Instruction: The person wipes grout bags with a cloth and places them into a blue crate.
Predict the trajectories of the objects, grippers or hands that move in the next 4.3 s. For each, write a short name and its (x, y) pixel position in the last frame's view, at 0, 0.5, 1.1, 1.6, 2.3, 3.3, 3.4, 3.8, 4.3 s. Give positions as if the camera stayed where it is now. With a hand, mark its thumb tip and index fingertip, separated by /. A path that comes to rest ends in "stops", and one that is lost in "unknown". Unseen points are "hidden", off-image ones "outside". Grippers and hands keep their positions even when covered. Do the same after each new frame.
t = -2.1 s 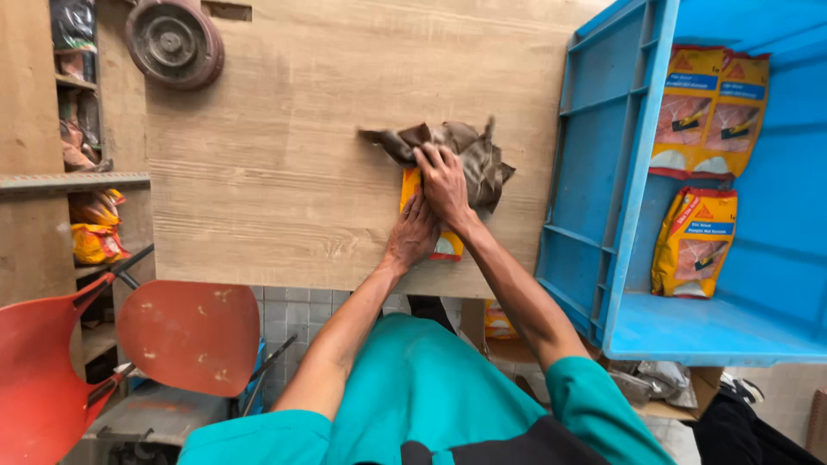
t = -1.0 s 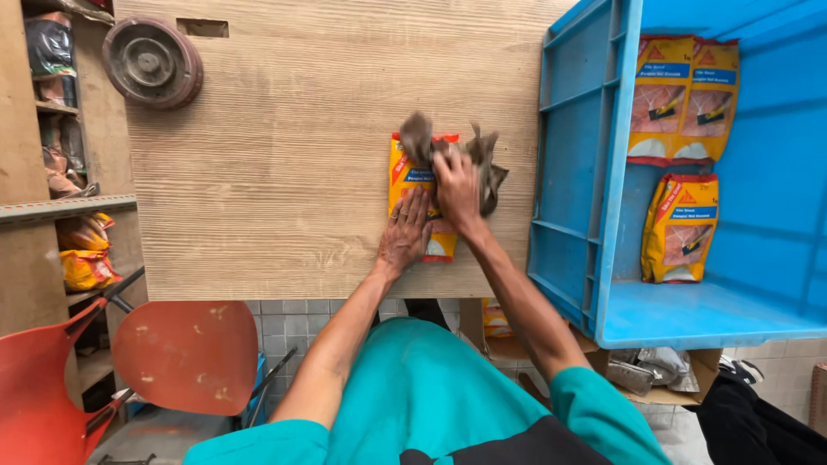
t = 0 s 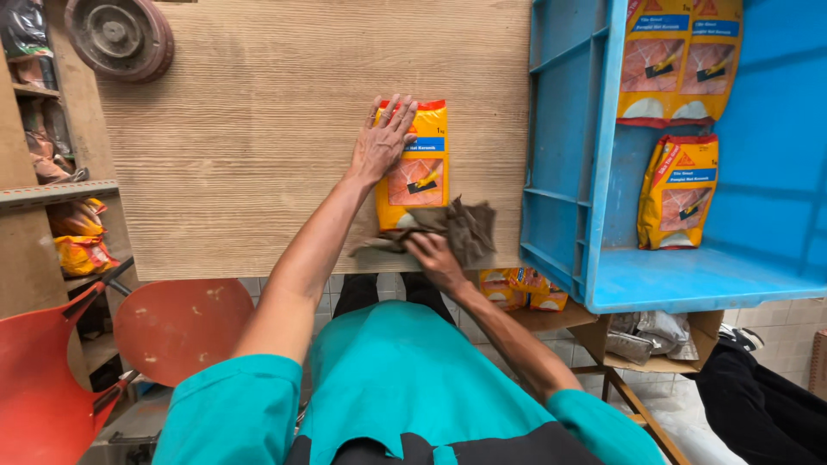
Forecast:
brown wiping cloth: (452, 230) (501, 171) stops
yellow tile grout bag: (413, 165) (411, 167) (410, 164) (409, 169) (411, 162) (410, 174) (413, 189) (490, 278) (788, 194)
left hand: (426, 139)/(423, 102) (393, 161)/(377, 135) (383, 171)/(384, 174) (390, 166)/(378, 149) (410, 207)/(401, 176) (380, 176)/(417, 139) (391, 173)/(421, 152) (459, 254)/(486, 255) (735, 145)/(788, 179)
right hand: (412, 251)/(401, 242) (445, 144)/(451, 129) (429, 179)/(440, 183) (429, 182)/(441, 161) (411, 206)/(433, 178) (399, 212)/(436, 182) (402, 227)/(435, 192) (467, 341)/(497, 271) (724, 255)/(731, 221)

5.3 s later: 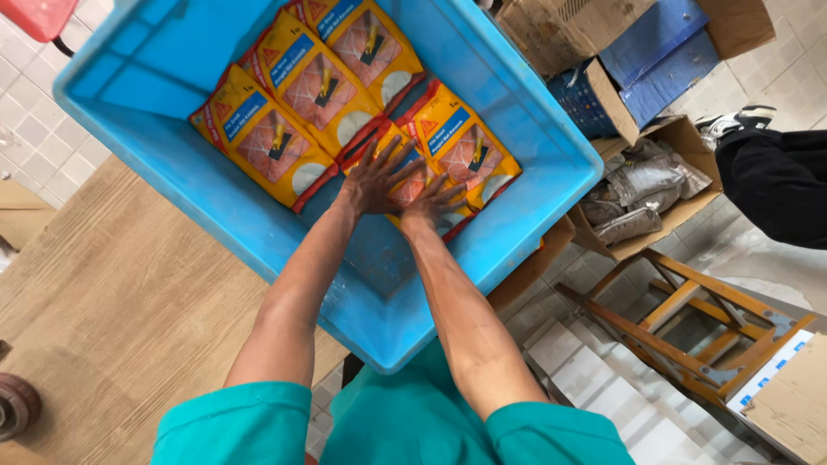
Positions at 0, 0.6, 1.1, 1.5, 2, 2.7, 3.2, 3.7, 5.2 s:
brown wiping cloth: (292, 276) (292, 276) (292, 276) (292, 276) (292, 276) (292, 276) (292, 276) (292, 276) (210, 307)
yellow tile grout bag: (401, 178) (415, 196) stops
yellow tile grout bag: hidden hidden (523, 284) (498, 247) (509, 243) (545, 376) (365, 377) (241, 331) (254, 330)
left hand: (405, 226)/(431, 165) (458, 212)/(482, 192) (481, 329)/(505, 311) (476, 251)/(475, 243) (510, 243)/(495, 238) (542, 416)/(529, 360) (369, 370)/(369, 349) (267, 340)/(250, 323) (287, 346)/(249, 339)
right hand: (412, 191)/(450, 161) (517, 253)/(521, 238) (530, 350)/(535, 343) (494, 270)/(503, 270) (507, 243)/(515, 248) (547, 387)/(562, 366) (402, 394)/(398, 380) (260, 375)/(266, 354) (227, 336)/(202, 328)

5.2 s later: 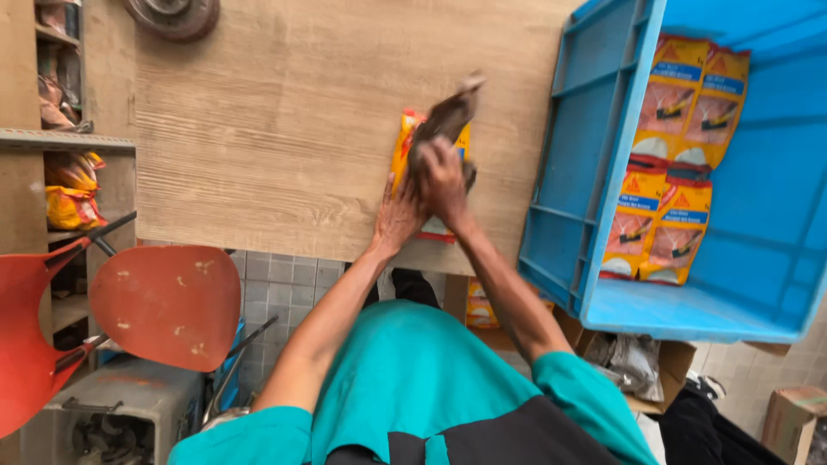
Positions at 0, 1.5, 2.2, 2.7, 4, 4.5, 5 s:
brown wiping cloth: (443, 127) (428, 95) (451, 98) (463, 106) (447, 106) (422, 115) (414, 113)
right hand: (424, 157)/(427, 133) (425, 134)/(427, 125) (445, 125)/(450, 116) (448, 133)/(456, 103) (448, 135)/(446, 112) (419, 152)/(417, 130) (413, 144)/(410, 126)

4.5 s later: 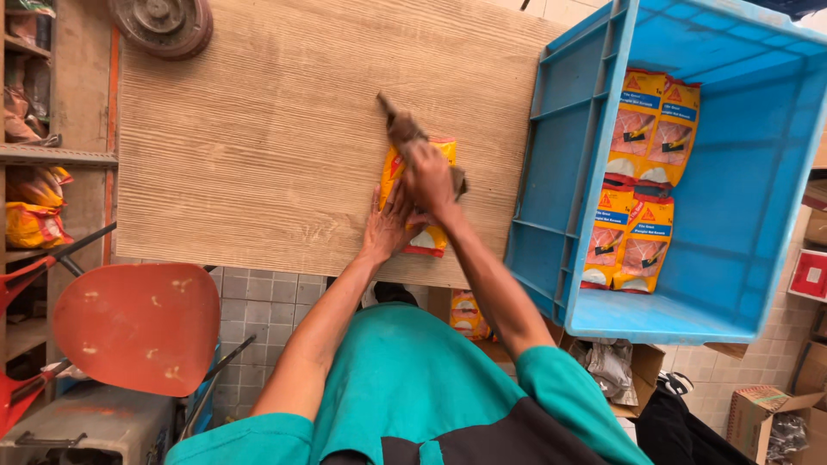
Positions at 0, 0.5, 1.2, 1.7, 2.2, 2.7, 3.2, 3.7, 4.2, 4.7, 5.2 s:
brown wiping cloth: (408, 136) (401, 135) (389, 140) (443, 156) (432, 211) (440, 225) (427, 230) (415, 230) (432, 207) (446, 214) (442, 199)
left hand: (434, 227)/(422, 186) (432, 231)/(419, 191) (434, 231)/(420, 196) (398, 219)/(421, 197) (454, 175)/(456, 154) (447, 189)/(461, 149) (444, 182)/(459, 149) (443, 182)/(459, 148) (442, 180)/(458, 148) (421, 200)/(427, 168) (423, 200)/(429, 167)
right hand: (407, 170)/(405, 150) (402, 163)/(398, 145) (396, 167)/(384, 153) (439, 189)/(433, 165) (409, 230)/(411, 207) (396, 222)/(390, 207) (396, 235)/(390, 221) (412, 250)/(400, 231) (433, 240)/(417, 221) (438, 247)/(436, 215) (436, 231)/(433, 202)

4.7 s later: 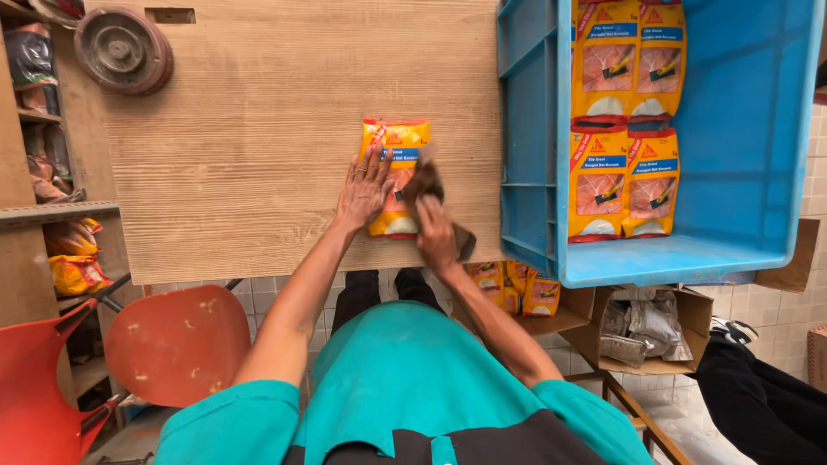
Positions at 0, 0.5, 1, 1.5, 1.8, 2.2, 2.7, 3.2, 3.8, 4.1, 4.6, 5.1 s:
brown wiping cloth: (428, 194) (419, 179) (361, 178) (354, 127) (350, 157) (393, 211) (394, 219) (437, 174) (411, 191) (411, 211) (399, 239) (404, 188)
left hand: (399, 185)/(398, 151) (402, 184)/(400, 150) (411, 232)/(402, 205) (410, 232)/(401, 199) (412, 234)/(401, 205) (380, 165)/(386, 144) (391, 173)/(408, 144) (409, 210)/(407, 161) (387, 195)/(407, 172) (400, 203)/(409, 167) (390, 196)/(406, 167) (385, 226)/(392, 202)
right hand: (427, 228)/(417, 197) (421, 213)/(411, 184) (363, 189)/(352, 184) (357, 154)/(349, 147) (358, 174)/(347, 164) (360, 219)/(355, 213) (394, 234)/(382, 223) (429, 210)/(421, 178) (405, 220)/(392, 205) (396, 227)/(383, 222) (395, 243)/(381, 238) (402, 211)/(388, 194)

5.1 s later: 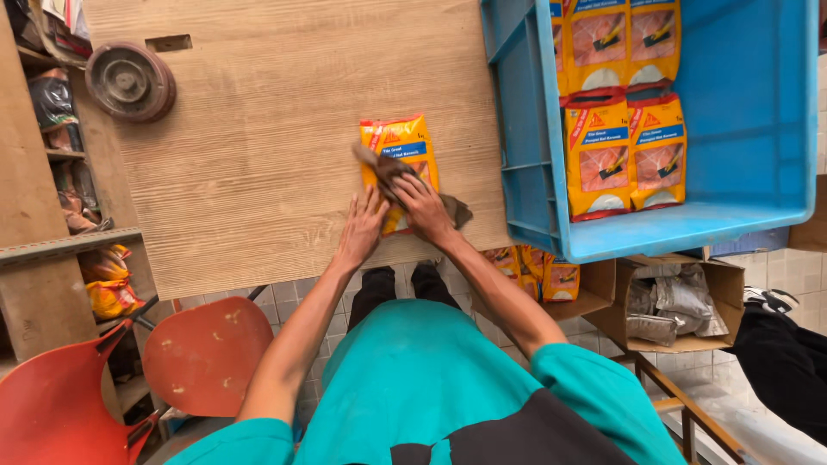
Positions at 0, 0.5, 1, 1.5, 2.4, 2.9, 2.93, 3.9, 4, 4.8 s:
brown wiping cloth: (401, 178) (472, 169) (472, 169) (472, 169) (386, 131) (366, 115) (365, 118) (378, 144) (377, 148) (374, 156)
yellow tile grout bag: (401, 172) (400, 169) (402, 174) (388, 178) (368, 176) stops
left hand: (389, 219)/(393, 195) (405, 197)/(385, 154) (399, 189)/(386, 163) (372, 170)/(359, 158) (406, 213)/(381, 173) stops
right hand: (403, 202)/(386, 187) (424, 186)/(438, 170) (397, 191)/(412, 182) (394, 197)/(409, 161) (382, 161)/(359, 134) (368, 147)/(349, 117) (366, 151)/(346, 122) (372, 178)/(373, 145) (381, 185)/(378, 154) (369, 183)/(371, 154)

